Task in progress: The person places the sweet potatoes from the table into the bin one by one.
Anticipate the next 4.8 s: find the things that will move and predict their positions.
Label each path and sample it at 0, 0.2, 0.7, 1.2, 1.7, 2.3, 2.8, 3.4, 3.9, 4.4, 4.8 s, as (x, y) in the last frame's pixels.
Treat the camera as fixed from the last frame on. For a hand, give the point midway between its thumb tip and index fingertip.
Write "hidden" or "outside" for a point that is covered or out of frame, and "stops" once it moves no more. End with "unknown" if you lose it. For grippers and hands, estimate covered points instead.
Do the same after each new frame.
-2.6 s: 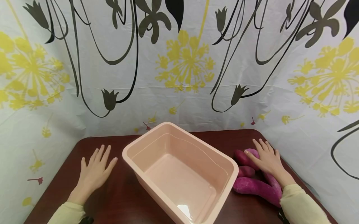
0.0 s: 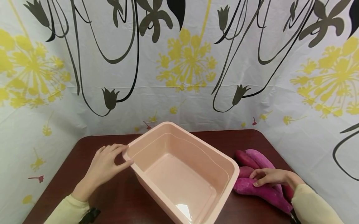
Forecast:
long curved magenta sweet potato: (261, 190) (261, 190) (261, 190) (260, 192) (263, 189) (269, 183) (275, 175) (279, 167) (278, 158) (270, 148) (261, 142)
right hand: (257, 182) (258, 183) (256, 185) (255, 185) (257, 183) (263, 175) (268, 167) (272, 159) (270, 150) (262, 141) (254, 136)

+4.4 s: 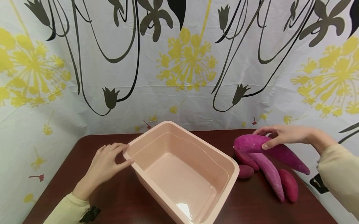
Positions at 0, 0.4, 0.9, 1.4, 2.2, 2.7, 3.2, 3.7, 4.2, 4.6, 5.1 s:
long curved magenta sweet potato: (270, 147) (261, 141) (251, 136) (238, 132) (217, 131) (204, 133) (195, 135) (188, 138) (184, 142) (180, 144) (177, 148)
right hand: (262, 140) (254, 135) (242, 131) (229, 128) (206, 127) (194, 130) (186, 134) (179, 137) (176, 141) (172, 144) (169, 148)

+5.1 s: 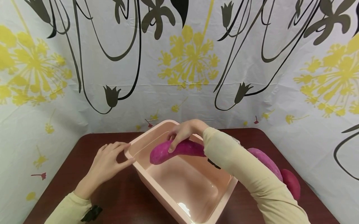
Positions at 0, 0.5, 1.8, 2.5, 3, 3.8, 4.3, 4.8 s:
long curved magenta sweet potato: (178, 147) (177, 151) (177, 170) (179, 174) stops
right hand: (171, 147) (170, 152) (168, 173) (170, 177) (171, 178) (170, 169) (173, 158) (181, 145)

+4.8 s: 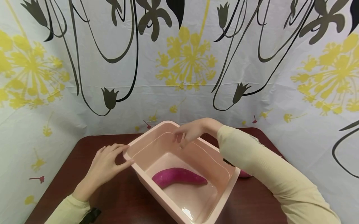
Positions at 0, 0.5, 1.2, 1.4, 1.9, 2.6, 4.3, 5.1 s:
right hand: (179, 145) (197, 134) (228, 132) (234, 134) (243, 143) (240, 156) (240, 173) (239, 171)

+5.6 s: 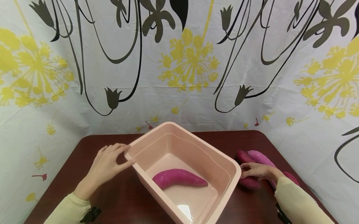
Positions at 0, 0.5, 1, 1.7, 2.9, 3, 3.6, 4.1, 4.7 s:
short reddish-pink sweet potato: (246, 180) (251, 174) (255, 168) (260, 159) (253, 135) (251, 133) (235, 128) (220, 127) (202, 130)
right hand: (242, 174) (247, 170) (252, 165) (256, 156) (248, 133) (246, 132) (230, 126) (215, 124) (197, 130)

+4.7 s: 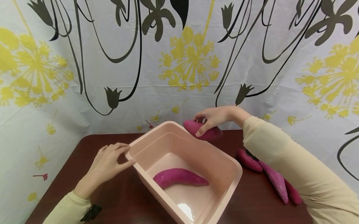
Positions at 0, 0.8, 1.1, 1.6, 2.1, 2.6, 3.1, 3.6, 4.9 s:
short reddish-pink sweet potato: (203, 130) (181, 142) (177, 147) (175, 164) (177, 178) (179, 185) (181, 190) (174, 194) (173, 197)
right hand: (197, 130) (177, 142) (173, 148) (172, 166) (175, 179) (178, 186) (179, 190) (175, 190) (175, 161)

